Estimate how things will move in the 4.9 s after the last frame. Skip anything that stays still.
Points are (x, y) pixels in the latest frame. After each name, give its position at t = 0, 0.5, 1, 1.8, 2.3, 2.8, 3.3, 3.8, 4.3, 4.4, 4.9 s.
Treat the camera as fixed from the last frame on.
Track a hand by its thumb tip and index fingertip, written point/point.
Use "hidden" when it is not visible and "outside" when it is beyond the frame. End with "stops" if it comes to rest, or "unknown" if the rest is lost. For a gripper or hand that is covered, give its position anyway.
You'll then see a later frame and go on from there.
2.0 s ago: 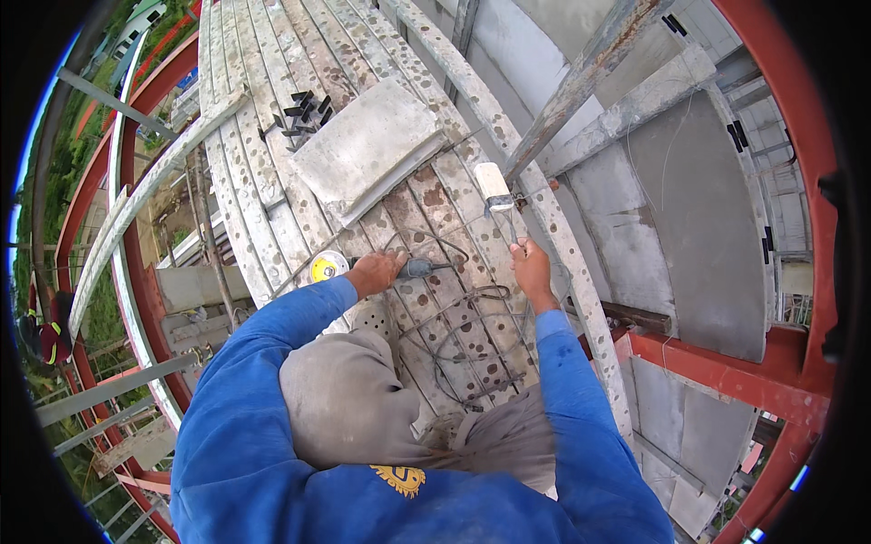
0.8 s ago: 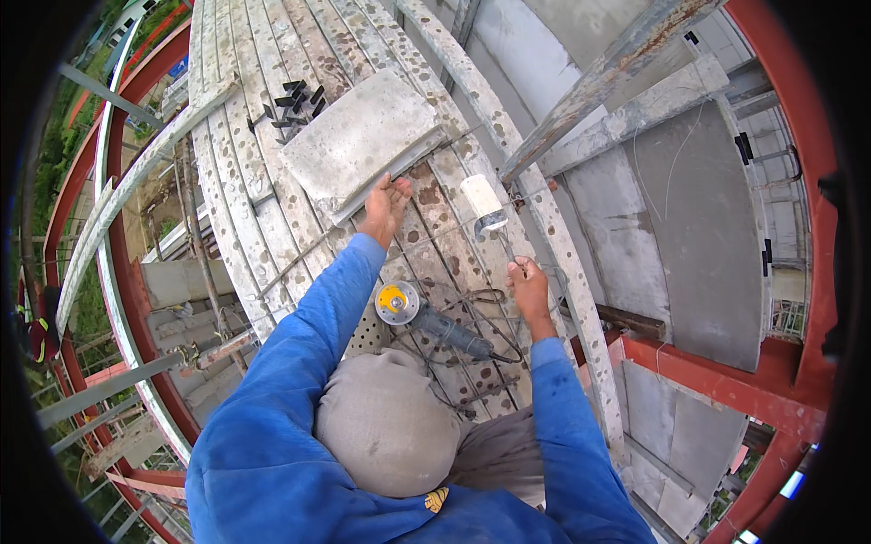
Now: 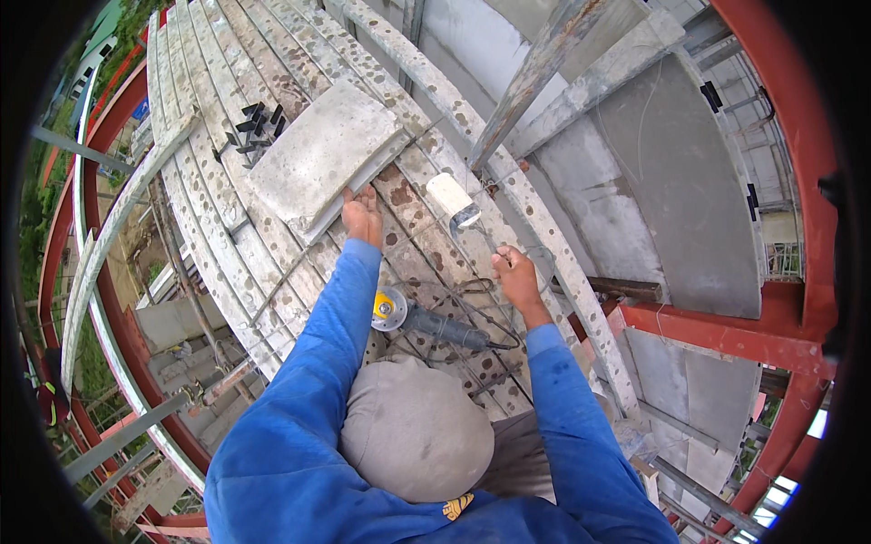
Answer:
white corded extension socket: (453, 200) (416, 221) (409, 236) (396, 224) (449, 246) (457, 271) (467, 254) (464, 243) (480, 248) (468, 252) (466, 253)
gray concrete slab: (324, 155) (341, 186) (347, 187) (345, 193) (344, 194) (370, 206) (374, 210) (373, 209) (296, 229) (279, 239) (256, 253)
whitish concrete slab: (358, 182) (365, 231) (373, 235) stops
left hand: (347, 193)/(349, 187) (357, 229)/(367, 227) (364, 248)/(371, 250) (294, 176)/(285, 176) (317, 151)/(300, 161) (364, 172)/(323, 161) (364, 173)/(330, 163) (365, 164)/(336, 171) (268, 199)/(259, 225) (248, 218)/(248, 244) (219, 239)/(226, 263)
right hand: (494, 258)/(494, 255) (460, 271)/(463, 266) (456, 281)/(459, 276) (442, 252)/(446, 247) (499, 279)/(501, 273) (512, 293)/(513, 288) (518, 289)/(521, 285) (506, 292)/(507, 285) (518, 295)/(522, 287) (512, 295)/(516, 287) (507, 275)/(514, 272)

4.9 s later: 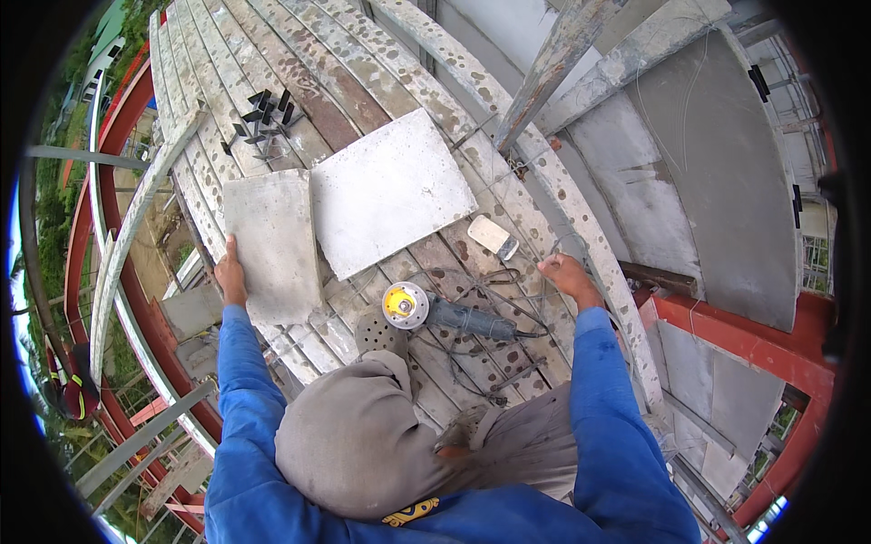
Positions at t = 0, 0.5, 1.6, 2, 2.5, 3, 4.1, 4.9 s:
white corded extension socket: (493, 237) (479, 231) (622, 238) outside hidden hidden (606, 385) (604, 378)
gray concrete slab: (272, 245) (271, 269) (232, 232) (534, 199) (648, 390) (601, 385) stops
whitish concrete slab: (392, 193) (384, 194) (391, 219) (391, 219) (391, 219) (391, 219) (384, 207) (376, 206)
left hand: (232, 235)/(242, 257) (227, 266)/(243, 283) (220, 229)/(183, 208) (557, 180)/(532, 138) (669, 383)/(667, 339) (627, 372)/(622, 342) (347, 186)/(332, 154) (359, 179)/(354, 168)
right hand: (536, 262)/(543, 258) (439, 162)/(463, 158) (624, 275)/(640, 254) unknown

